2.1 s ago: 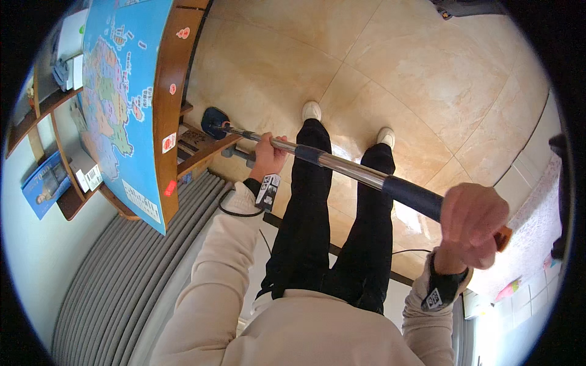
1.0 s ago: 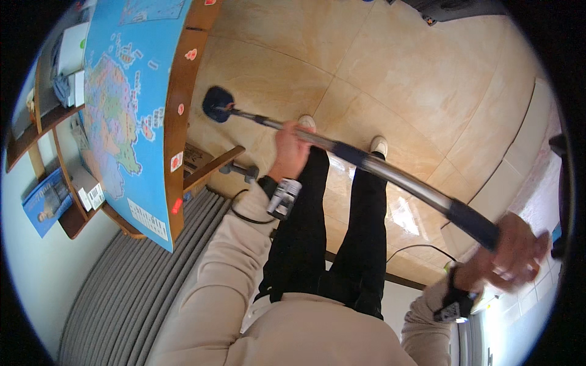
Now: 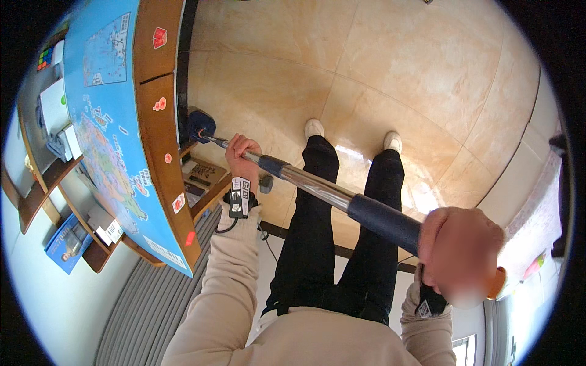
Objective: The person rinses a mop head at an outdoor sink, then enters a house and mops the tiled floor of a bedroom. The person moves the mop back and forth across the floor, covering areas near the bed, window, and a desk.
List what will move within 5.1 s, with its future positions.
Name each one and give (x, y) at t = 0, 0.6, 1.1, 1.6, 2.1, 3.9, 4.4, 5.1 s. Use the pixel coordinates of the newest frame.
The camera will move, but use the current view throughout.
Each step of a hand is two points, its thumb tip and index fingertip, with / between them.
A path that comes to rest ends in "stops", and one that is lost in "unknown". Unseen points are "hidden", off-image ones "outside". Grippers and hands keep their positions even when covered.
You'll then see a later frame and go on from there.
mop with metal pole and dark blue head: (259, 160) (259, 160) (265, 129) (343, 72) (366, 119) (511, 232) (416, 209) (526, 238)
left hand: (234, 135)/(233, 150) (233, 135)/(234, 151) (242, 110)/(237, 124) (297, 54)/(286, 62) (313, 77)/(317, 79) (516, 247)/(508, 238) (395, 170)/(389, 167) (528, 238)/(523, 232)
right hand: (465, 307)/(460, 293) (418, 274)/(436, 271) (451, 283)/(440, 282) (510, 265)/(494, 260) (459, 281)/(454, 282) unknown

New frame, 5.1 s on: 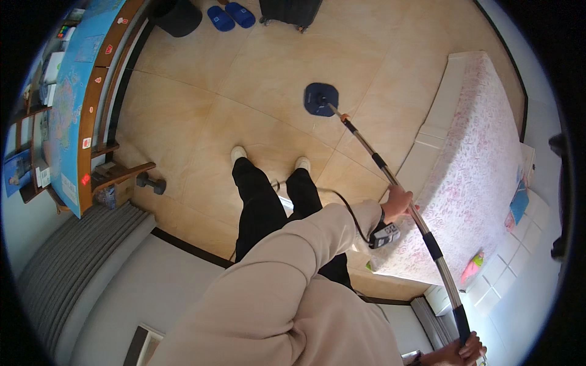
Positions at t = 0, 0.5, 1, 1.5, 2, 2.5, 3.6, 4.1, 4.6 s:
mop with metal pole and dark blue head: (394, 181) (266, 143) (185, 186) (260, 201) (311, 202) (186, 277) (56, 182) (54, 171) (52, 161)
left hand: (409, 193)/(401, 191) (262, 129)/(264, 136) (194, 170)/(197, 173) (268, 182)/(271, 186) (362, 186)/(359, 191) (246, 221)/(259, 236) (162, 248)/(167, 247) (165, 250)/(169, 248) (191, 264)/(195, 260)
right hand: (481, 356)/(471, 359) (426, 201)/(419, 208) (258, 209)/(247, 213) (426, 288)/(425, 281) unknown

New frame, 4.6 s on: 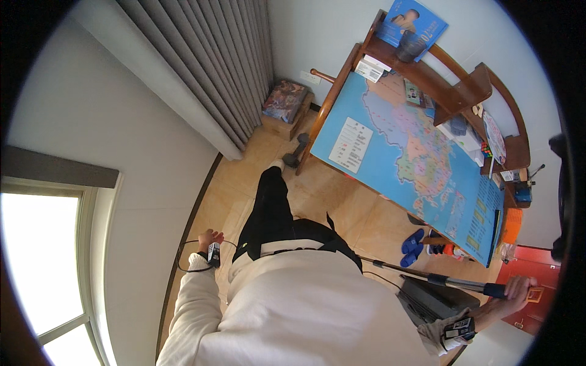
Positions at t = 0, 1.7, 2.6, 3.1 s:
mop with metal pole and dark blue head: (419, 274) (294, 296) (279, 227) (268, 284)
left hand: (210, 229)/(214, 231) (311, 280)/(310, 285) (294, 205)/(291, 206) (282, 265)/(280, 268)

